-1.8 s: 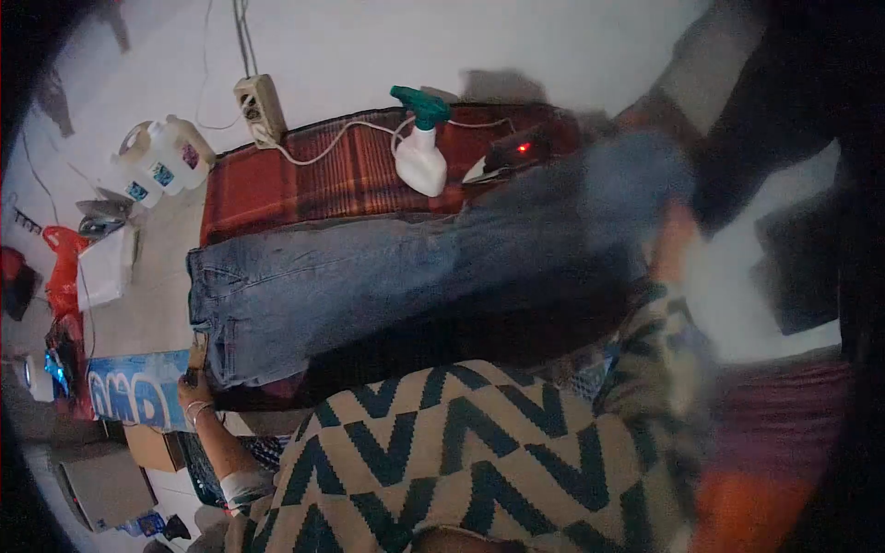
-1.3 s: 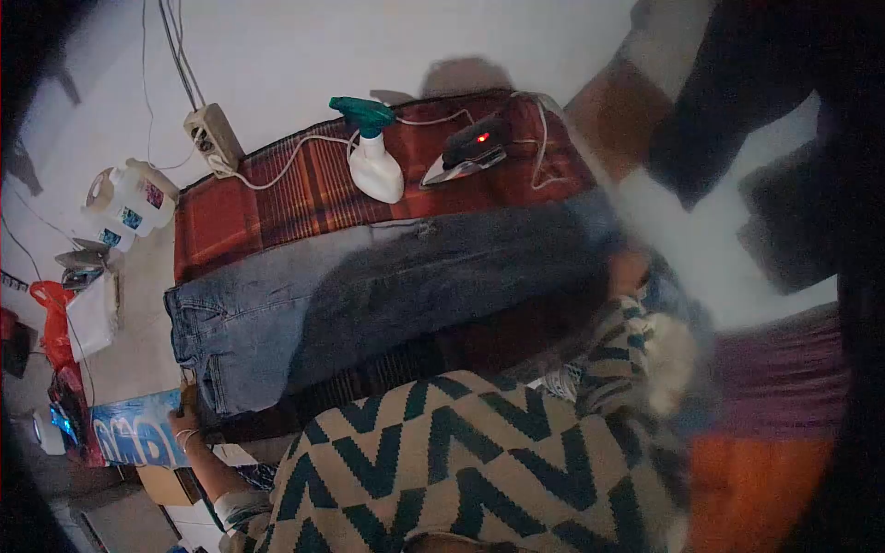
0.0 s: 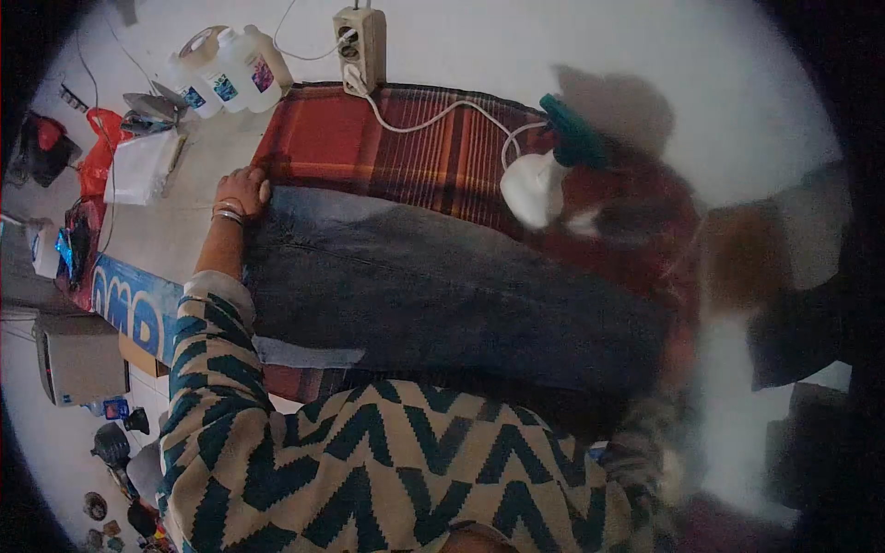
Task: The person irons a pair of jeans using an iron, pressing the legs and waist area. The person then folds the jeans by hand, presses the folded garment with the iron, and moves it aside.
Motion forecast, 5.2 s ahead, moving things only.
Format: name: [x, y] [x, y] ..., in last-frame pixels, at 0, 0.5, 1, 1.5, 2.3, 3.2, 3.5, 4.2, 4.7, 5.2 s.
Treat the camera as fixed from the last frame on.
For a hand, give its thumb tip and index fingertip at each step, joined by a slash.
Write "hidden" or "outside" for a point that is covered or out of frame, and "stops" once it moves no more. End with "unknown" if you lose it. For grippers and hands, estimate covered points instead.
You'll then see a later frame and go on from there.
blue jeans: [442, 293] [430, 295] [426, 301] [422, 301] [373, 289] [398, 274] [451, 269] [478, 269] [432, 268] [384, 288]
white spray bottle with green trigger: [539, 180] [539, 180] [539, 180] [539, 180] [459, 211] [554, 303] [621, 338] [692, 381] [539, 171] [471, 160]
left hand: [263, 187]/[260, 178] [335, 374]/[340, 335] [303, 359]/[318, 344] [297, 365]/[298, 352] [250, 324]/[245, 310] [287, 305]/[267, 292] [264, 282]/[254, 275] [255, 274]/[253, 271] [282, 294]/[257, 272] [266, 303]/[257, 286]
right hand: [672, 323]/[682, 313] [648, 358]/[668, 348] [650, 358]/[667, 345] [650, 359]/[666, 346] [392, 204]/[404, 191] [511, 279]/[526, 265] [603, 310]/[616, 302] [703, 355]/[706, 354] [559, 142]/[562, 125] [460, 151]/[470, 131]

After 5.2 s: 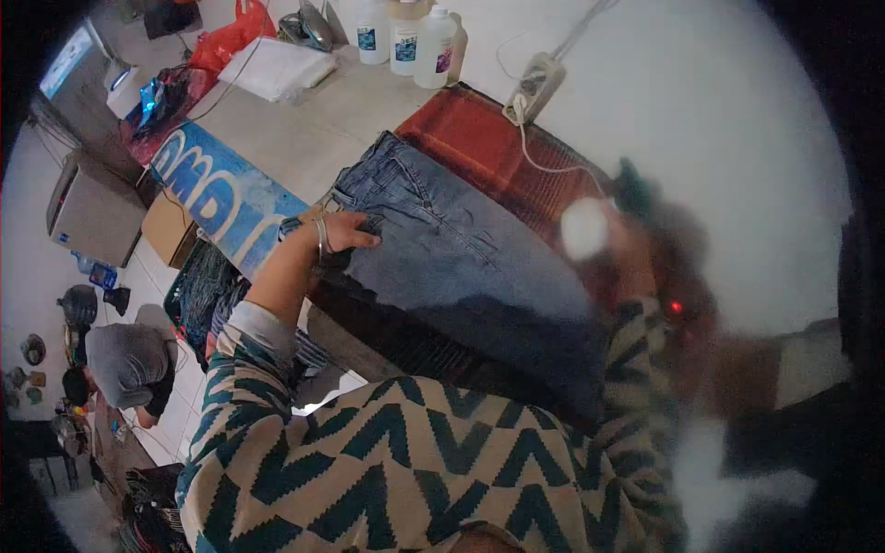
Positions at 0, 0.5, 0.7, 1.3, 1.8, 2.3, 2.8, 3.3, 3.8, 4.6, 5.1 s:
blue jeans: [484, 283] [493, 286] [489, 287] [484, 290] [482, 282] [484, 282] [486, 280] [483, 272] [490, 276] [523, 301] [507, 291]
left hand: [377, 245]/[364, 228] [384, 244]/[379, 241] [385, 246]/[380, 250] [402, 216]/[398, 243] [397, 188]/[422, 228] [409, 217]/[407, 248] [317, 220]/[304, 214] [290, 208]/[284, 210] [366, 243]/[348, 245] [431, 275]/[430, 238] [427, 271]/[423, 246]
right hand: [603, 208]/[608, 197] [505, 337]/[516, 306] [503, 337]/[513, 303] [500, 337]/[511, 305] [501, 337]/[514, 302] [500, 335]/[513, 303] [391, 310]/[397, 259] [384, 312]/[374, 274] [407, 296]/[407, 254] [653, 291]/[656, 279] [671, 306]/[677, 292]

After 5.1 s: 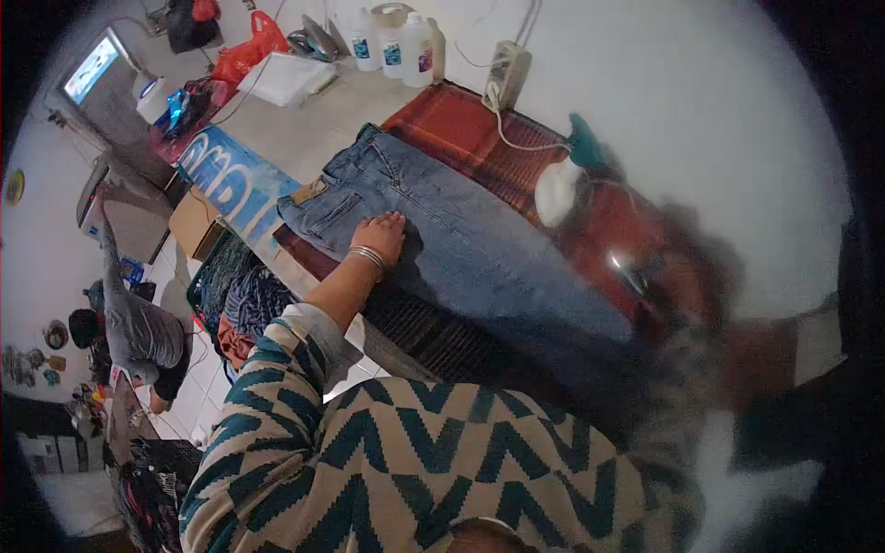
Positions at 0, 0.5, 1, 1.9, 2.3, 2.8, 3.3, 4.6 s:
blue jeans: [477, 256] [458, 241] [442, 240] [438, 241] [438, 241] [427, 242] [415, 233] [370, 226]
corded clothes iron: [643, 279] [522, 310] [522, 302] [518, 300] [522, 298] [388, 212] [360, 198] [337, 179]
left hand: [398, 235]/[397, 216] [406, 229]/[402, 217] [404, 215]/[410, 205] [395, 239]/[408, 219] [388, 234]/[401, 210] [332, 167]/[327, 163] [325, 163]/[325, 165] [285, 198]/[285, 199]
right hand: [657, 273]/[663, 258] [530, 309]/[546, 292] [523, 297]/[543, 289] [519, 292]/[542, 288] [520, 291]/[540, 282] [370, 206]/[404, 205] [348, 181]/[374, 180] [318, 163]/[342, 155]

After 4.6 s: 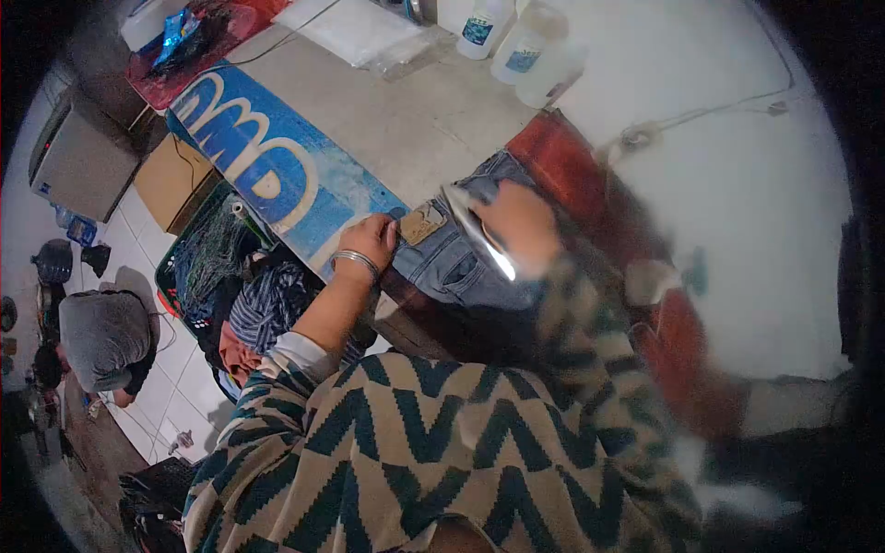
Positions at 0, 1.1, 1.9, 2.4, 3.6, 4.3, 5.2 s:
blue jeans: [505, 288] [531, 273] [537, 278] [534, 284] [548, 303] [548, 303] [541, 290]
corded clothes iron: [483, 225] [500, 323] [447, 274] [451, 263] [570, 361] [581, 273] [552, 228]
left hand: [392, 224]/[386, 222] [389, 226]/[385, 218] [386, 223]/[383, 211] [384, 221]/[382, 210] [451, 284]/[462, 271] [482, 347]/[493, 341] [517, 162]/[501, 152]
right hand: [478, 205]/[502, 201] [499, 336]/[521, 319] [450, 274]/[472, 255] [456, 267]/[475, 243] [569, 368]/[586, 361] [589, 270]/[612, 262] [552, 226]/[571, 220]

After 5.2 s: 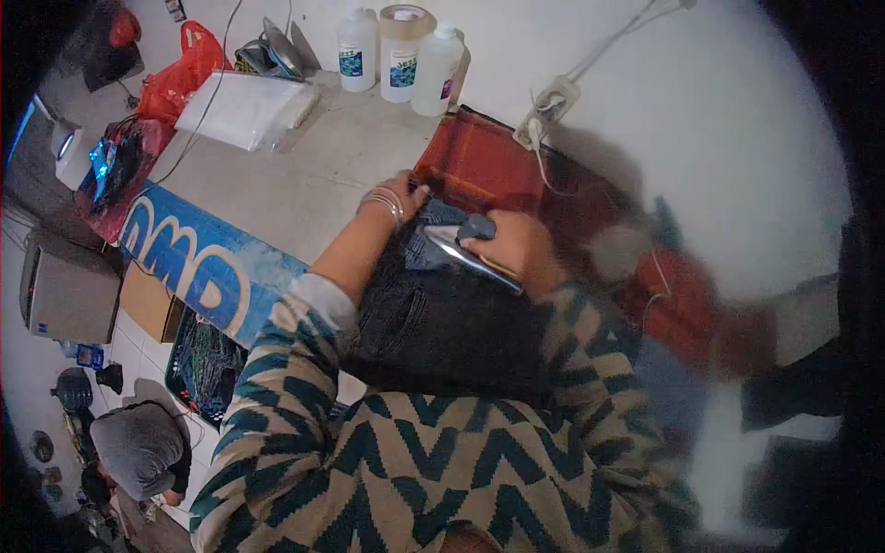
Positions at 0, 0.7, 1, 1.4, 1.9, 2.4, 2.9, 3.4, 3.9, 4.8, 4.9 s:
blue jeans: [491, 311] [476, 295] [465, 306] [465, 318] [480, 313] [485, 314] [485, 309] [484, 313] [481, 312] [493, 319] [490, 320]
corded clothes iron: [473, 247] [441, 219] [408, 206] [395, 196] [421, 226] [442, 235] [481, 240] [495, 252] [481, 233] [559, 276] [556, 274]
left hand: [420, 188]/[405, 183] [394, 168]/[388, 175] [357, 256]/[347, 257] [353, 262]/[345, 262] [352, 261]/[344, 261] [350, 260]/[342, 259] [353, 242]/[348, 235] [426, 169]/[415, 176] [421, 167]/[408, 177] [417, 165]/[402, 173] [417, 165]/[402, 172]
right hand: [470, 247]/[494, 229] [446, 225]/[467, 208] [408, 212]/[428, 192] [391, 201]/[409, 182] [420, 224]/[443, 204] [446, 235]/[460, 211] [482, 239]/[508, 219] [494, 251]/[523, 239] [480, 232]/[502, 222] [562, 274]/[586, 273] [558, 272]/[579, 266]

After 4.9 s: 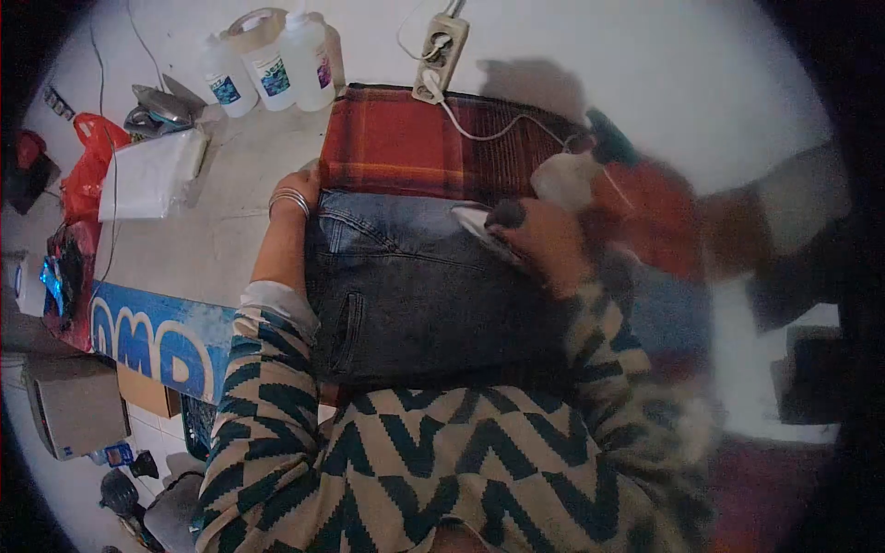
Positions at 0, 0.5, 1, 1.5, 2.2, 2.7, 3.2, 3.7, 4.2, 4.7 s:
blue jeans: [456, 290] [471, 259] stops
corded clothes iron: [495, 232] [496, 247] [620, 311] [613, 323] [584, 308] [579, 325] [628, 351] [662, 335] [629, 318] [657, 287]
left hand: [316, 167]/[308, 179] [301, 178]/[290, 175] [493, 285]/[482, 247] [467, 337]/[443, 306] [467, 338]/[439, 306] unknown
right hand: [496, 230]/[521, 215] [499, 249]/[524, 239] [622, 325]/[633, 306] [618, 331]/[626, 305] [586, 315]/[596, 287] [583, 332]/[590, 301] [637, 361]/[640, 335] [662, 349]/[670, 330] [634, 315]/[645, 301] [659, 281]/[667, 269]

